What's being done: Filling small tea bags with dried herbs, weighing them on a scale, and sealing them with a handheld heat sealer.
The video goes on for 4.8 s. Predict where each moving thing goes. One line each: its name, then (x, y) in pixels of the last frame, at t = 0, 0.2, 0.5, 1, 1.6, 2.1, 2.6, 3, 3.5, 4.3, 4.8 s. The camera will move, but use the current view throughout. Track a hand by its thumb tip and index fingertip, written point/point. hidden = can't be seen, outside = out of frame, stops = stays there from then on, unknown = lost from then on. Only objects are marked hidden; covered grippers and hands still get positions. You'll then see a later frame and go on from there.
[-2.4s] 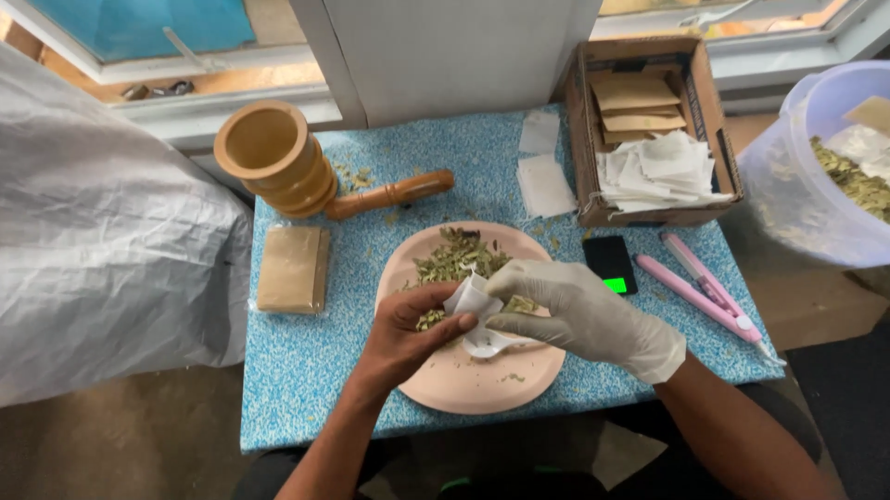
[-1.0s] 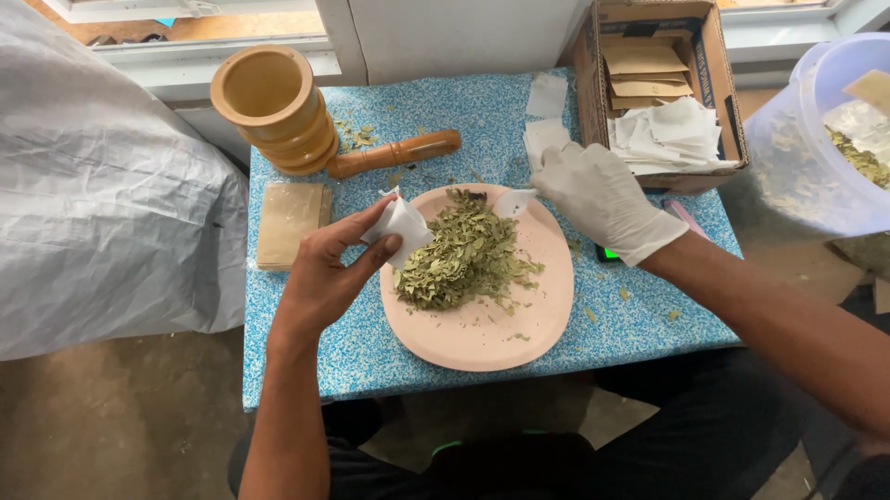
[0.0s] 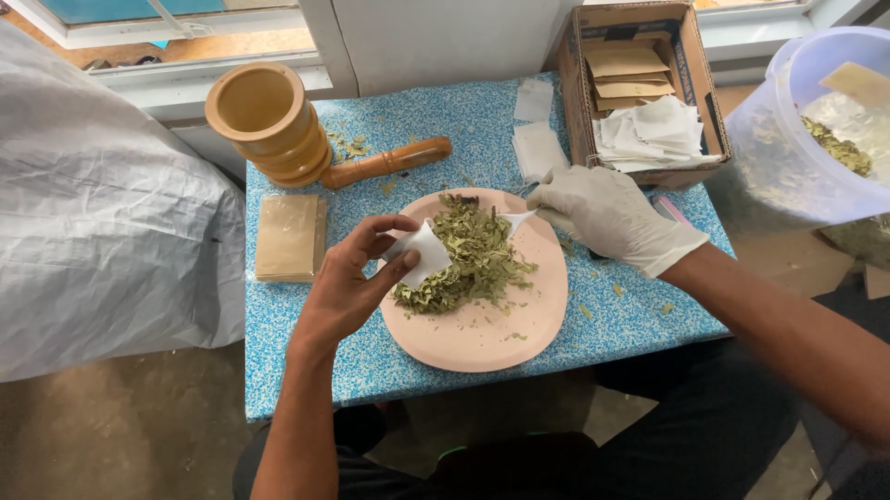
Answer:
white tea bag: (420, 254) (426, 255) (445, 259) (457, 268) (458, 268) (466, 279) (464, 276) (466, 275) (456, 267) stops
white plastic spoon: (521, 218) (523, 214) (526, 210) (514, 224) (496, 236) (492, 245) (492, 249) (496, 243) (476, 212) (482, 217) (471, 212)
left hand: (417, 259)/(417, 221) (411, 263)/(410, 208) (438, 274)/(429, 200) (446, 279)/(448, 212) (443, 271)/(454, 220) (496, 315)/(472, 226) (474, 302)/(475, 235) (488, 291)/(482, 250) (478, 284)/(470, 225) (479, 278)/(448, 194) (479, 280)/(474, 227)
right hand: (538, 213)/(543, 212) (544, 211)/(544, 207) (553, 199)/(544, 201) (538, 209)/(525, 207) (505, 208)/(518, 214) (509, 204)/(505, 220) (528, 188)/(519, 209) (553, 186)/(549, 214) (542, 156)/(550, 192) (538, 172)/(540, 202) (562, 157)/(522, 181)

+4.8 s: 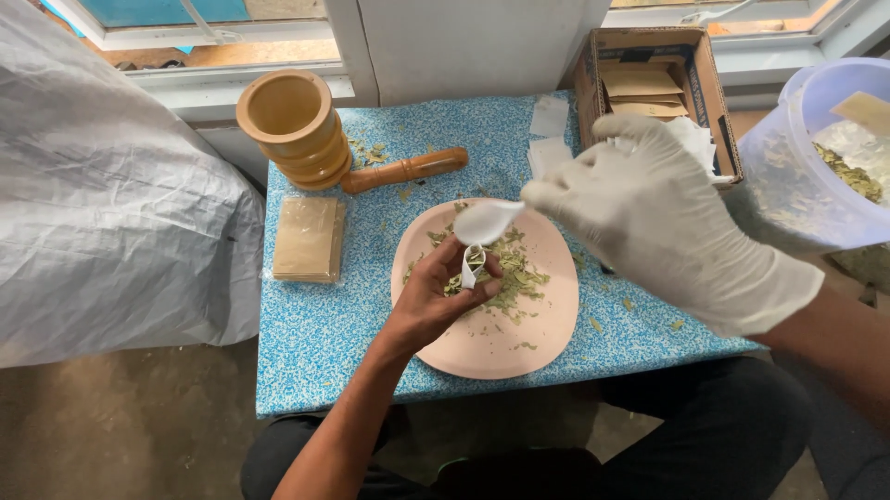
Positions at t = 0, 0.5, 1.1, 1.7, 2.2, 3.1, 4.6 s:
white tea bag: (471, 267) (483, 263) (490, 265) (492, 265) (494, 266) (412, 224) (456, 251)
white plastic spoon: (495, 218) (563, 166) (530, 209) (556, 205) (531, 221) (552, 231) (496, 219)
left hand: (497, 285)/(493, 234) (506, 278)/(491, 210) (513, 286)/(492, 207) (516, 288)/(499, 210) (515, 285)/(495, 211) (440, 240)/(413, 174) (480, 268)/(470, 209)
right hand: (585, 169)/(546, 191) (538, 201)/(538, 187) (508, 236)/(516, 220) (533, 227)/(541, 210) (513, 252)/(510, 231) (589, 199)/(585, 212) (568, 192)/(556, 208)

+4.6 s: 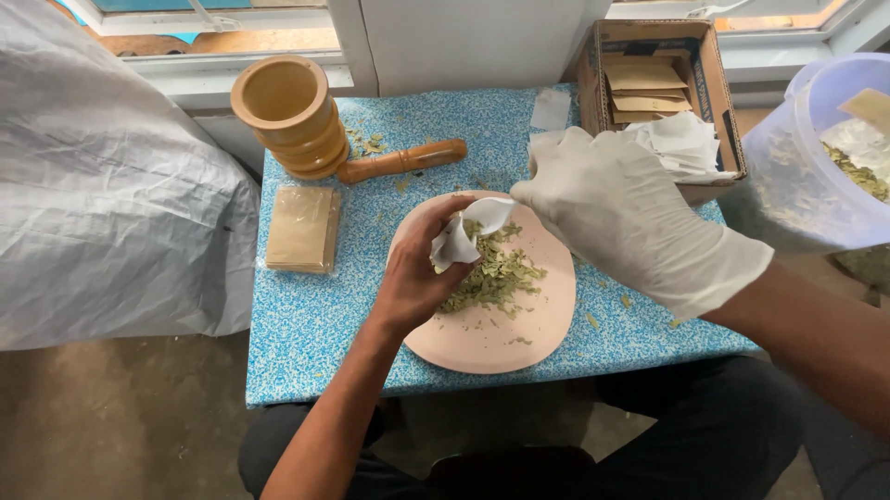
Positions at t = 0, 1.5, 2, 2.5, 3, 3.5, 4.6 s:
white tea bag: (453, 243) (447, 236) (470, 251) (465, 248) (409, 213) (419, 218) (421, 221)
white plastic spoon: (495, 211) (525, 231) (524, 220) (488, 212) (507, 306) stops
left hand: (477, 261)/(469, 200) (477, 253)/(463, 204) (493, 273)/(484, 220) (494, 264)/(473, 222) (441, 225)/(414, 185) (450, 230)/(425, 188) (451, 235)/(429, 192)
right hand: (570, 184)/(556, 200) (549, 228)/(542, 225) (561, 204)/(561, 210) (569, 181)/(561, 200) (534, 309)/(531, 303) (532, 262)/(523, 251) (522, 278)/(525, 270)

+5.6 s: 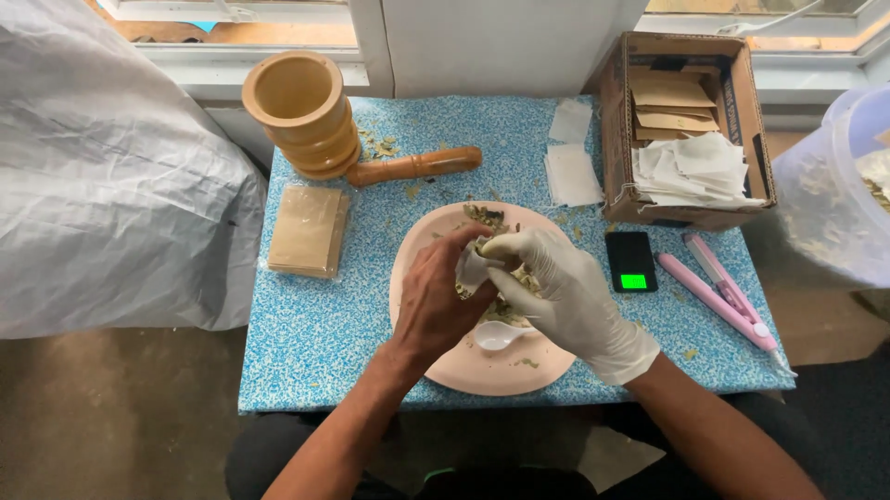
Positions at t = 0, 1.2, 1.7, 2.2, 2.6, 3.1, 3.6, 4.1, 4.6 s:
white tea bag: (476, 264) (506, 242) (504, 245) (502, 258) (488, 253) (504, 261) (491, 252) (502, 256) (507, 270)
left hand: (494, 287)/(487, 228) (488, 262)/(488, 236) (496, 264)/(473, 248) (492, 263)/(488, 243) (492, 262)/(478, 256) (503, 272)/(490, 234) (476, 260)/(476, 210) (500, 282)/(478, 241) (481, 260)/(484, 241)
right hand: (488, 272)/(483, 248) (529, 235)/(526, 221) (512, 250)/(518, 244) (522, 244)/(518, 248) (489, 269)/(486, 238) (526, 250)/(512, 205) (514, 248)/(501, 220) (522, 259)/(516, 241) (530, 245)/(516, 230)

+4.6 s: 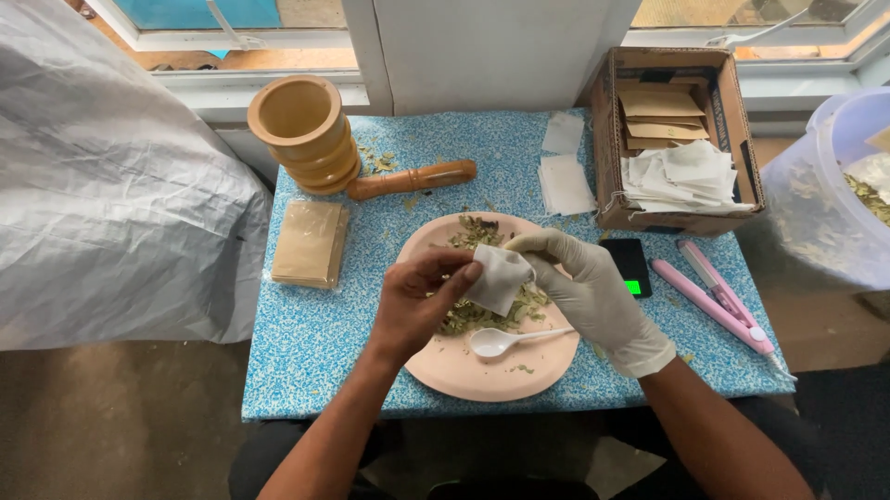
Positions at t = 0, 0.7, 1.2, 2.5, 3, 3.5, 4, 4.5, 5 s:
white tea bag: (496, 278) (502, 266) (486, 259) (484, 260) (487, 261) (484, 241) (516, 264) (619, 254) (609, 265)
left hand: (472, 269)/(474, 251) (488, 273)/(483, 230) (468, 259)/(470, 249) (481, 271)/(468, 261) (474, 262)/(471, 251) (466, 257)/(462, 249) (512, 287)/(506, 266) (442, 244)/(433, 204) (435, 244)/(423, 204)
right hand: (517, 254)/(503, 239) (512, 257)/(510, 257) (498, 271)/(510, 252) (520, 268)/(528, 202) (506, 269)/(510, 213) (502, 270)/(533, 215) (522, 284)/(532, 254) (628, 262)/(634, 249) (654, 253)/(650, 235)

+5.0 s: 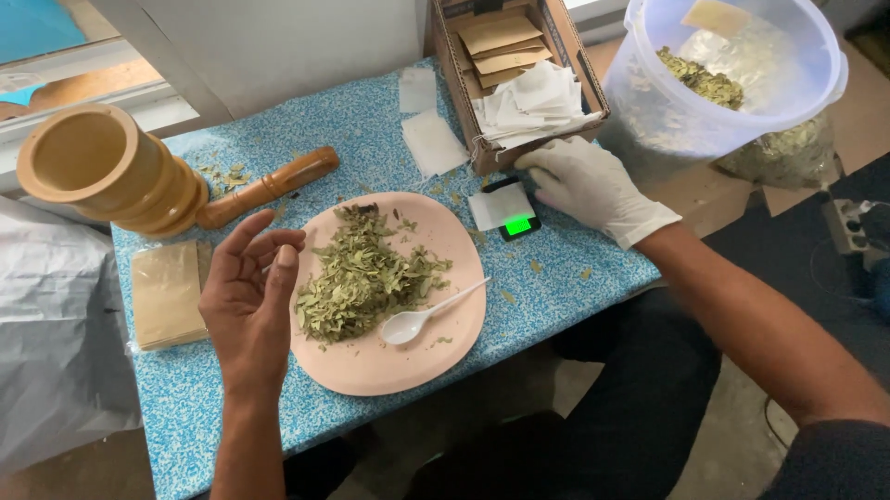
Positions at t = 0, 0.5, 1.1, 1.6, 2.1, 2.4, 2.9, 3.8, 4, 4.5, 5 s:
white tea bag: (499, 207) (499, 207) (499, 207) (494, 214) (490, 214) (493, 212) (486, 208) (360, 245) (333, 244) (313, 243) (322, 241)
pink handheld heat sealer: (600, 208) (600, 208) (600, 208) (600, 208) (600, 208) (600, 208) (600, 208) (600, 208) (597, 207) (589, 204) (584, 192)
left hand: (291, 251)/(264, 211) (269, 250)/(246, 214) (269, 249)/(253, 216) (264, 249)/(245, 216) (264, 252)/(245, 217) (261, 253)/(241, 216) (260, 251)/(237, 217) (358, 266)/(357, 249) (335, 263)/(327, 244) (319, 260)/(303, 222) (320, 261)/(306, 214)
right hand: (534, 182)/(526, 165) (534, 192)/(500, 182) (530, 183)/(498, 183) (512, 209)/(511, 192) (499, 216)/(504, 205) (499, 203)/(508, 194) (488, 231)/(497, 209) (390, 213)/(384, 192) (485, 181)/(486, 144) (574, 224)/(606, 185) (581, 212)/(585, 178)

